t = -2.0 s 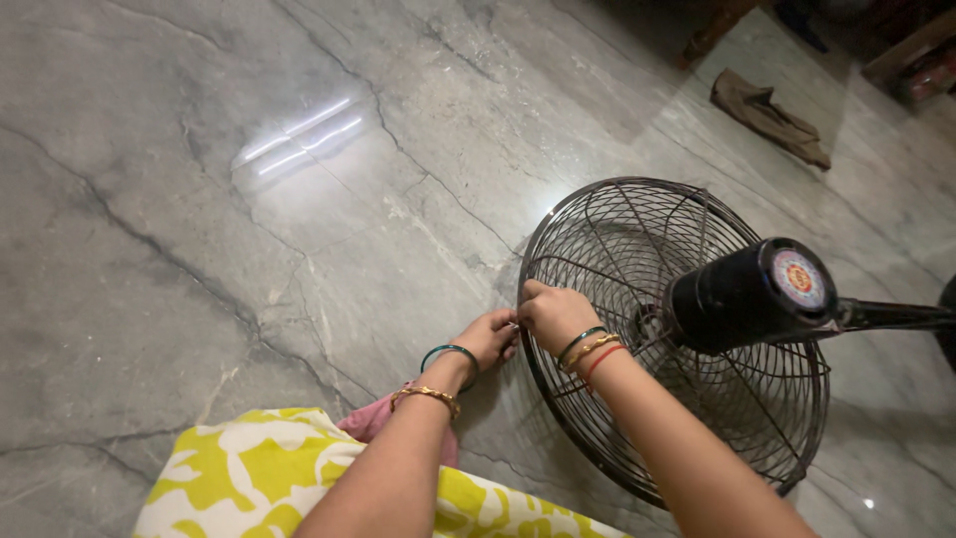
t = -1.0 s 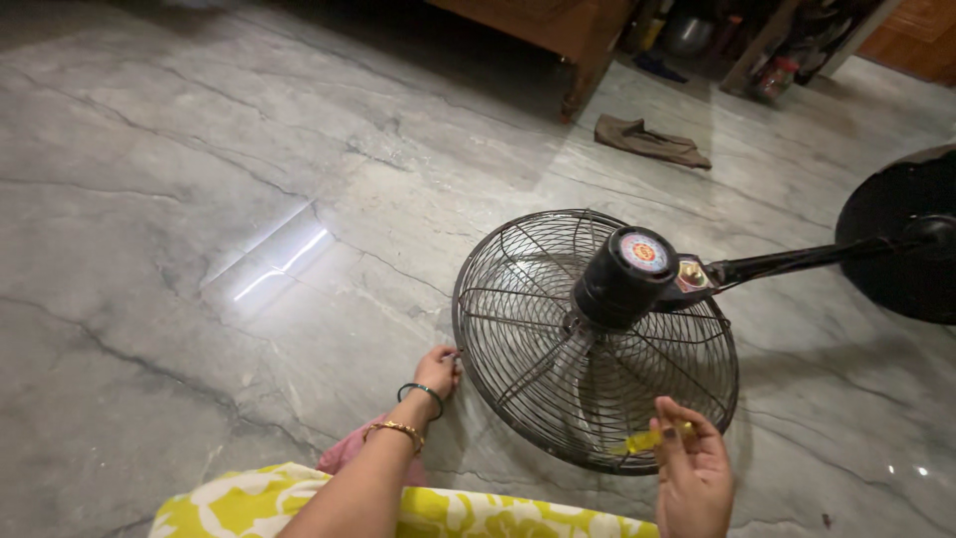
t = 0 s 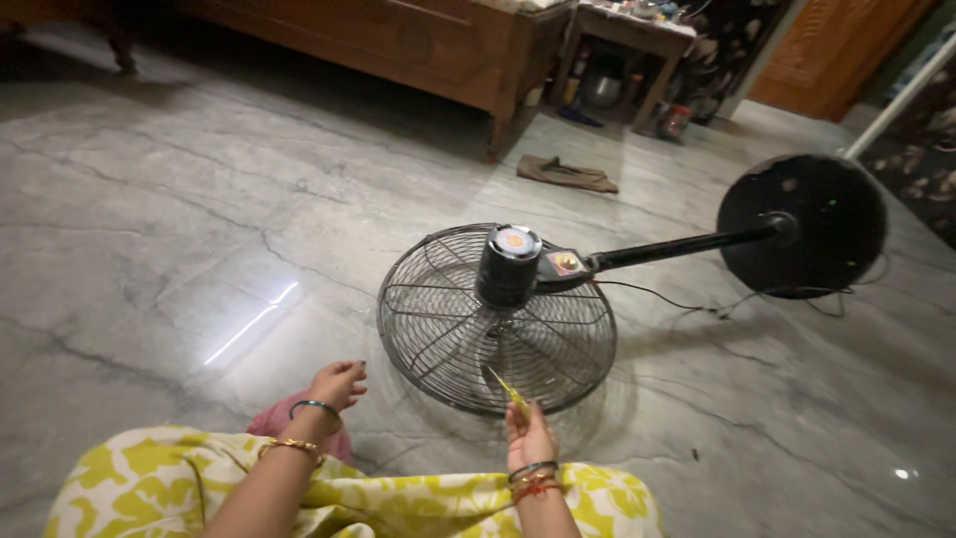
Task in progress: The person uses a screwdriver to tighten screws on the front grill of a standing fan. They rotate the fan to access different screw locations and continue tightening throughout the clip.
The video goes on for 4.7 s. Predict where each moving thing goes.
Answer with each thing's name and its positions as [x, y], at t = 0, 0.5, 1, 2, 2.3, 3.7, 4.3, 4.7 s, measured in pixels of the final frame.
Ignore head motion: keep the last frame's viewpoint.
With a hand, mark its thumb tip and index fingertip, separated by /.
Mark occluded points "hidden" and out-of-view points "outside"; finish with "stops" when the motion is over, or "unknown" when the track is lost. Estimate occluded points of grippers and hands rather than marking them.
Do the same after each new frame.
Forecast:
small yellow screwdriver: [514, 396] [514, 380] [558, 268] [431, 262] [401, 269] [388, 282] stops
left hand: [363, 363]/[364, 364] [369, 350]/[375, 344] [399, 255]/[406, 254] [377, 304]/[382, 309] [380, 304]/[391, 311] [373, 296]/[387, 313] stops
right hand: [535, 400]/[528, 400] [528, 401]/[530, 399] [570, 274]/[582, 273] [441, 253]/[446, 250] [405, 264]/[409, 257] [386, 277]/[397, 278] stops

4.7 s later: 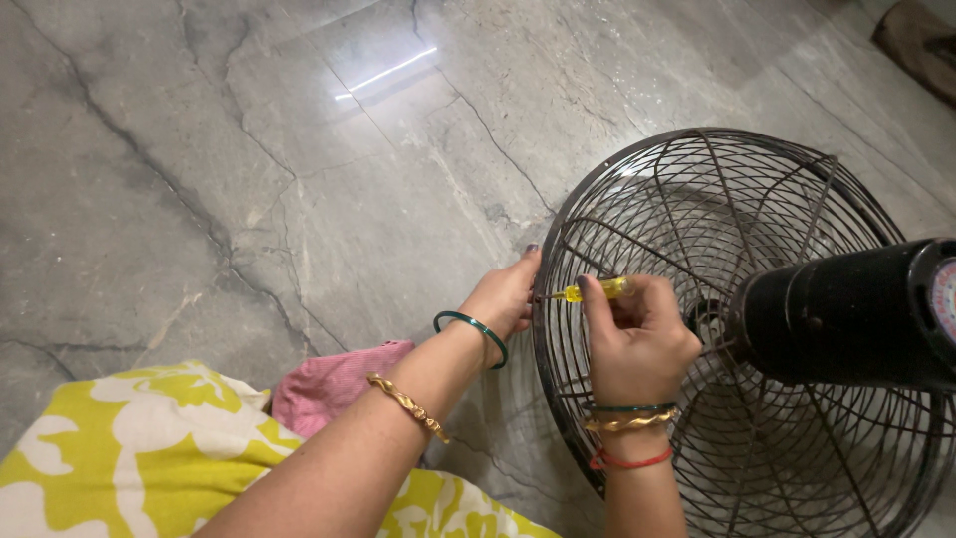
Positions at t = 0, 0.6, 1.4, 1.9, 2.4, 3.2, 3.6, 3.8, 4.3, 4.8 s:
left hand: [537, 248]/[552, 283] [530, 245]/[545, 284] [532, 256]/[551, 289] [560, 299]/[601, 274] [573, 304]/[583, 289] [582, 302]/[568, 280] [574, 292]/[591, 267] [581, 296]/[588, 279] [578, 298]/[593, 279] [582, 297]/[599, 272]
right hand: [589, 279]/[615, 289] [584, 290]/[595, 279] [584, 291]/[594, 275] [587, 295]/[596, 262] [591, 288]/[599, 252] [591, 285]/[602, 263] [608, 280]/[603, 252] [599, 289]/[599, 253] [597, 288]/[606, 273] [610, 286]/[605, 273]

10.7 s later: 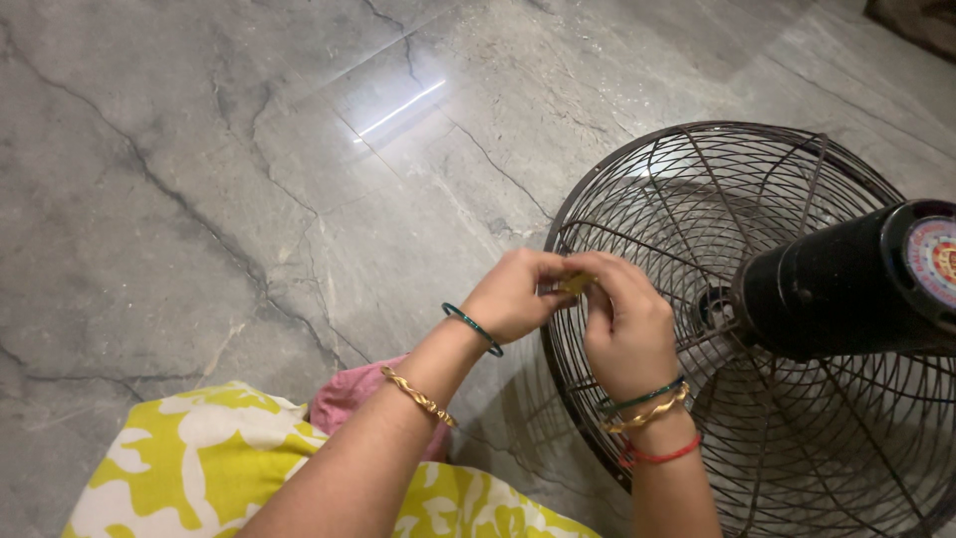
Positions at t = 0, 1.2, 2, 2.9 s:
small yellow screwdriver: [574, 282] [593, 292] [576, 283] hidden
left hand: [576, 298]/[586, 276] [572, 300]/[576, 281] [568, 297]/[581, 277] [526, 301]/[542, 298]
right hand: [595, 286]/[575, 260] [583, 284]/[588, 265] [582, 290]/[581, 252] [534, 305]/[538, 289]

